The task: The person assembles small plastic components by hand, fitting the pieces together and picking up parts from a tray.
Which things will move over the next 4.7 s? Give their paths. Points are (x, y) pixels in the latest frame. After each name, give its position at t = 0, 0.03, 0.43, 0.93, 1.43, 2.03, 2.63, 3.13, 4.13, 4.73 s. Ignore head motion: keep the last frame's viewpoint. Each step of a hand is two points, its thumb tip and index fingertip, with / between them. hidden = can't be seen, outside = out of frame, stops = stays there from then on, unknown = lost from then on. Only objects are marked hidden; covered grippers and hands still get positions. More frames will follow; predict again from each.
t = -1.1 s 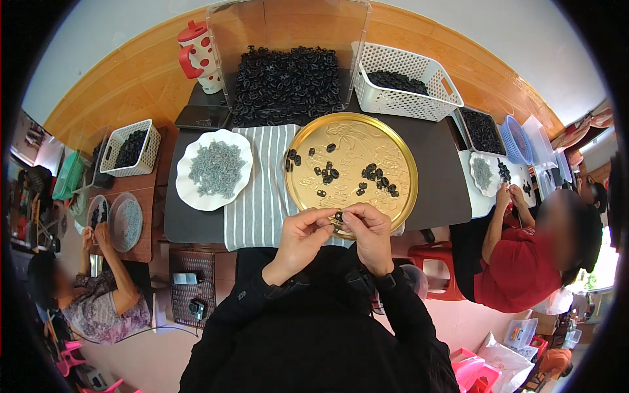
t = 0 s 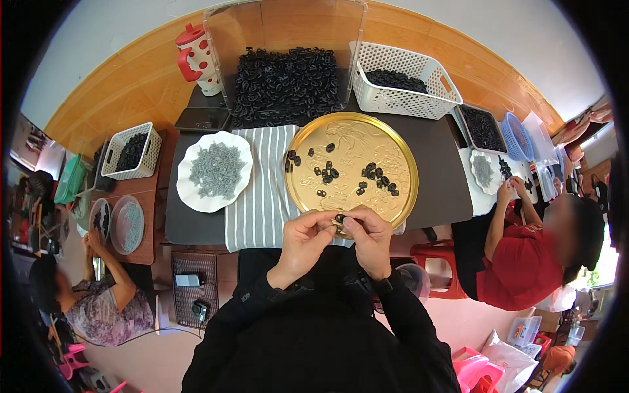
left hand: (332, 229)/(337, 214) (333, 229)/(338, 214) (330, 226)/(334, 213) (331, 228)/(335, 214) (334, 230)/(338, 217) (335, 232)/(338, 221) (313, 232)/(316, 216) (313, 234)/(318, 221) (243, 219)/(241, 209) (222, 237)/(219, 227)
right hand: (345, 221)/(343, 216) (345, 221)/(343, 216) (338, 226)/(338, 217) (335, 233)/(340, 215) (340, 232)/(344, 217) (342, 233)/(342, 225) (380, 153)/(377, 145) (382, 177)/(375, 170) (287, 183)/(276, 170) (223, 164)/(218, 158)

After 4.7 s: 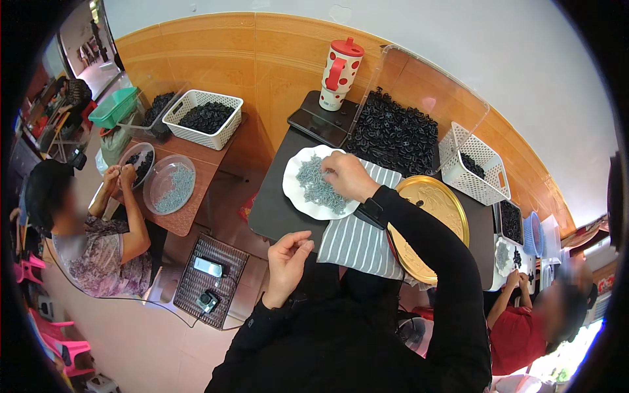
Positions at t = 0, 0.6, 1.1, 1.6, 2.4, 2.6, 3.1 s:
bunch of tiny gray plastic pieces: hidden (323, 178) (382, 195) (406, 256) stops
left hand: (310, 245)/(311, 234) (318, 249)/(320, 238) (337, 252)/(339, 242) (375, 260)/(379, 251) (393, 266)/(396, 257) (388, 266)/(391, 258) (387, 265)/(390, 258)
right hand: (329, 178)/(327, 171) (325, 184)/(323, 175) (384, 194)/(383, 195) (433, 252)/(429, 247) (438, 265)/(437, 260) (431, 267)/(431, 263) (428, 267)/(424, 263)

